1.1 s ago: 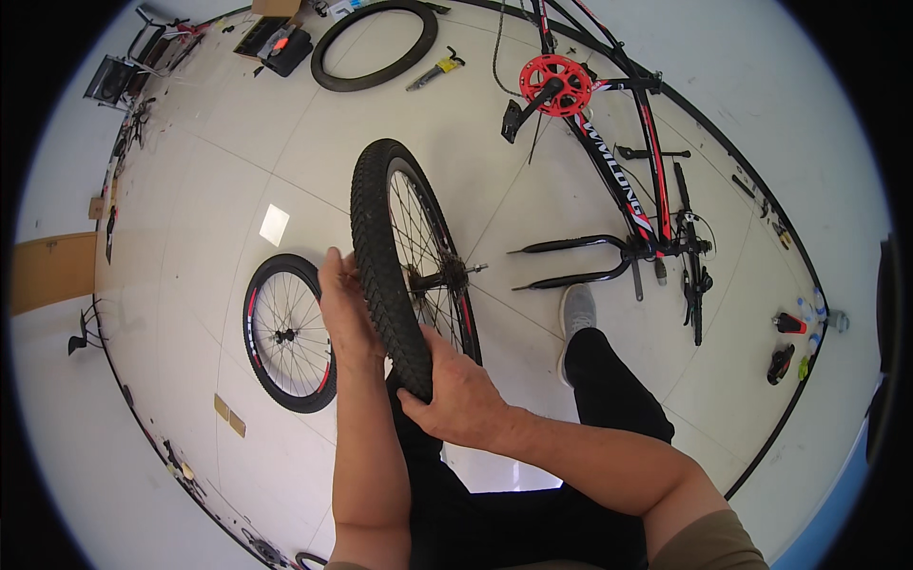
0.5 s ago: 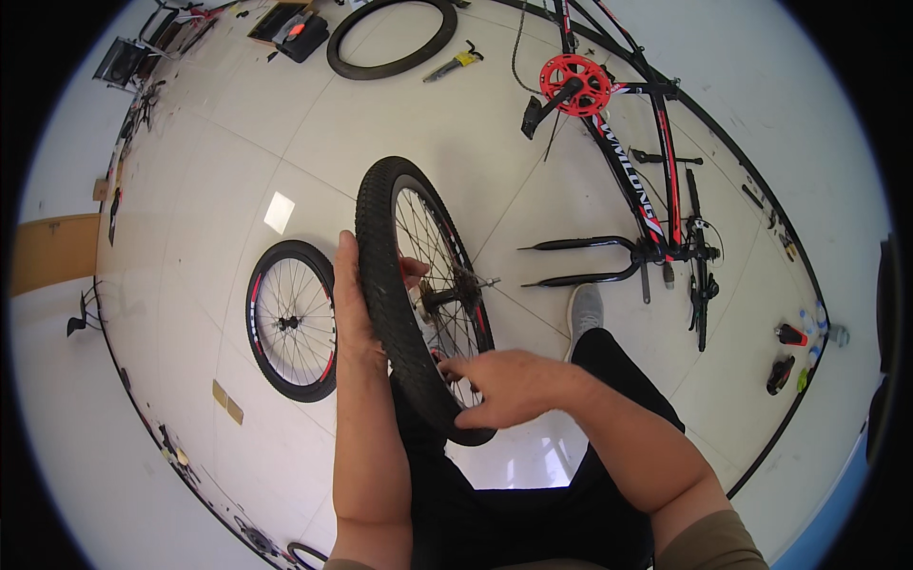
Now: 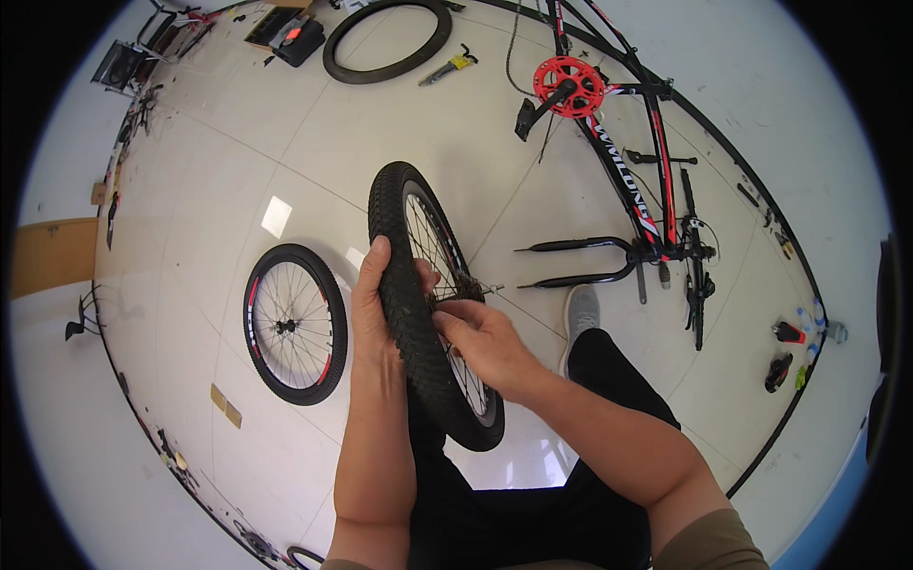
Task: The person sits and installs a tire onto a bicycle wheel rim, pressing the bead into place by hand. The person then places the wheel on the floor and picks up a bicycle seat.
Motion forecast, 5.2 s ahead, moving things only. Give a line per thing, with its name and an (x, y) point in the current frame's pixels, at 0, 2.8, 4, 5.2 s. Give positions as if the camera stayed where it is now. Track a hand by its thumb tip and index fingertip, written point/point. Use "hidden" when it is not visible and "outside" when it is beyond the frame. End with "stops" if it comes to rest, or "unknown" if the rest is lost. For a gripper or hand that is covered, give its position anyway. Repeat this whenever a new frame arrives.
bicycle rear wheel with black tire and sprockets: (432, 299) (479, 352) (473, 342) (472, 352)
left hand: (375, 238)/(406, 255) (474, 393)/(465, 374) (477, 400)/(464, 389) (465, 412)/(444, 396)
right hand: (445, 311)/(437, 311) (584, 555)/(579, 540) (579, 547)/(572, 535) (552, 556)/(542, 543)

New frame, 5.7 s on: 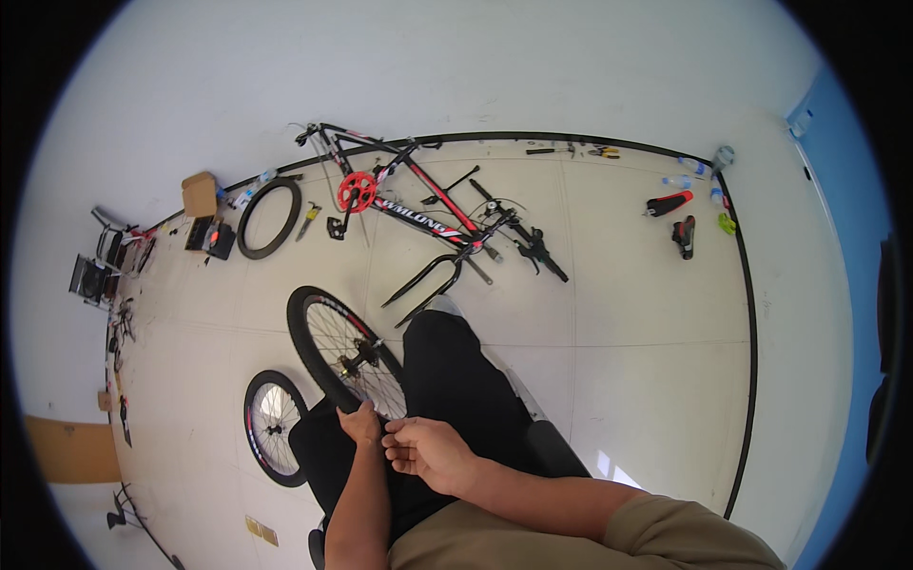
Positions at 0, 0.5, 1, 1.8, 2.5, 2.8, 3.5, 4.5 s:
right hand: (398, 433)/(389, 429) (406, 435)/(396, 428) (412, 435)/(403, 430) (411, 436)/(400, 431) (397, 439)/(388, 433) (393, 438)/(384, 431) (394, 439)/(384, 434) (419, 432)/(410, 427)

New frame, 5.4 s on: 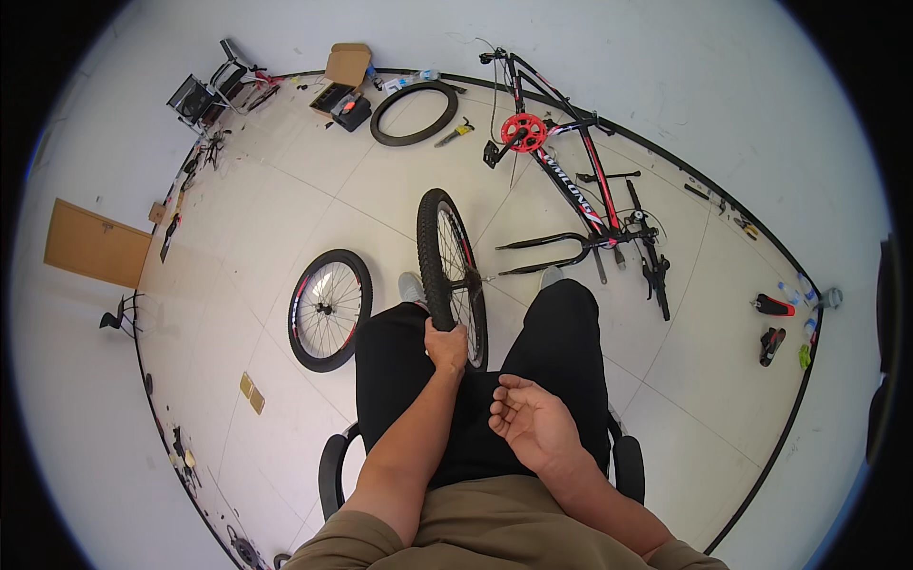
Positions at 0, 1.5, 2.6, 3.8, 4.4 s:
bicycle rear wheel with black tire and sprockets: (451, 282) (360, 280) (362, 300) stops
left hand: (457, 325)/(447, 320) (332, 303)/(323, 306) (363, 315)/(364, 303) (467, 334)/(478, 338) (459, 329)/(470, 329)
right hand: (513, 391)/(505, 380) (533, 386)/(525, 378) (497, 390)/(489, 380) (484, 377)/(475, 371) (497, 368)/(485, 362)

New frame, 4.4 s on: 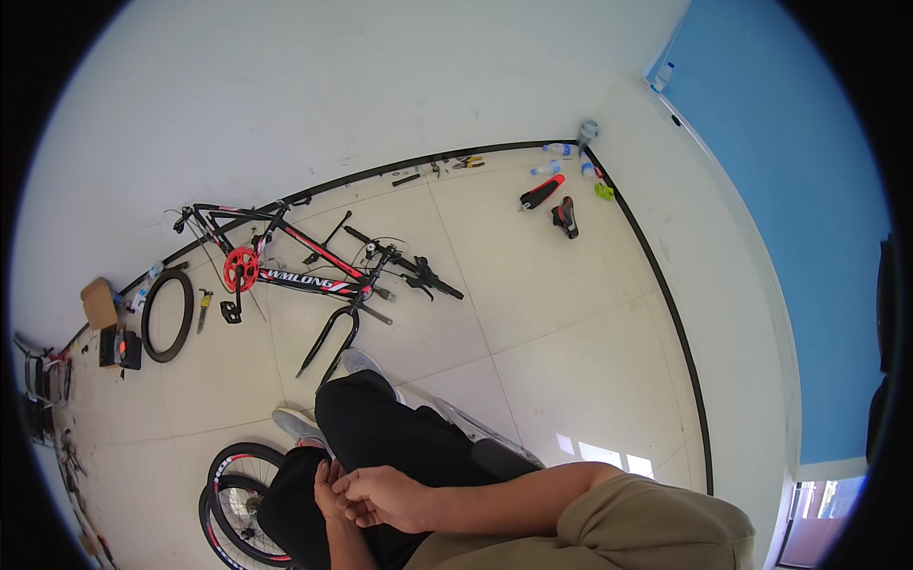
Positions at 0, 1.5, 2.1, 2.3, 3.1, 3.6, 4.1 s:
black chair with armrests and chrome frame: (502, 459) (502, 459) (502, 459) (502, 459) (502, 459) (556, 399) (653, 380)
left hand: (323, 466)/(330, 457) (334, 477)/(327, 470) (341, 472)/(335, 467) (343, 471)/(336, 466) (400, 461)/(397, 459) (461, 419)/(462, 422) (501, 419)/(494, 422)
right hand: (346, 490)/(336, 493) (392, 477)/(378, 472) (396, 466)/(383, 462) (401, 461)/(389, 456) (312, 416)/(305, 419) (309, 447)/(307, 451) (451, 431)/(442, 434)

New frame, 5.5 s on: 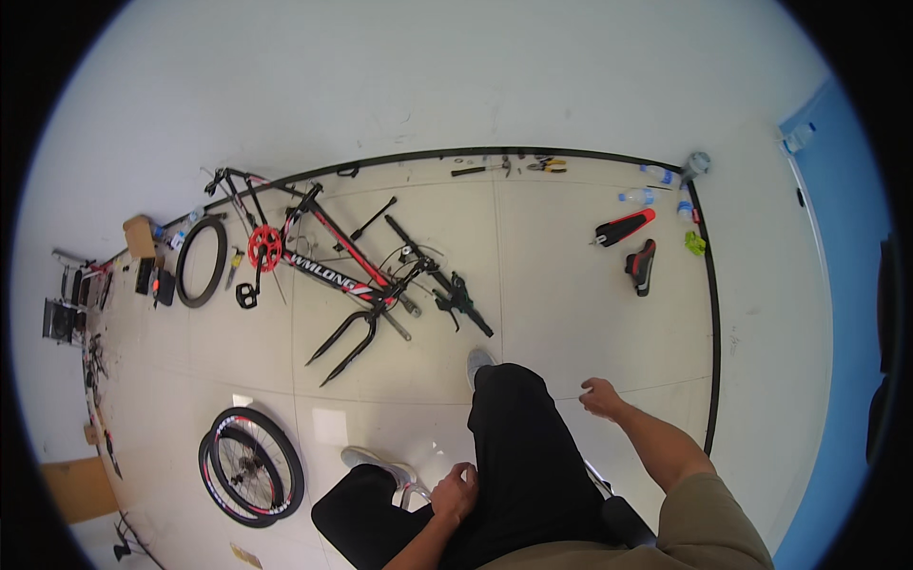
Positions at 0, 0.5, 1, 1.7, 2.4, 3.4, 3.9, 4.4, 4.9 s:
black and red bicycle seat: (641, 266) (641, 266) (641, 266) (641, 266) (641, 266) (604, 317) (581, 247) (437, 413) (434, 454)
black chair with armrests and chrome frame: (625, 520) (626, 520) (619, 517) (634, 487) (646, 458) stops
left hand: (472, 466)/(466, 467) (467, 448)/(463, 443) (485, 464)/(481, 468) (510, 409)/(506, 420) (456, 439)/(448, 440) (478, 438)/(470, 430) (489, 406)/(462, 386) (420, 420)/(378, 392) (466, 471)/(452, 454)
right hand: (581, 396)/(581, 386) (588, 405)/(585, 394) (397, 361)/(386, 349) (459, 335)/(454, 324) (613, 293)/(610, 292) (625, 337)/(617, 334) (617, 243)/(607, 237) (479, 361)/(461, 352) (491, 407)/(474, 398)

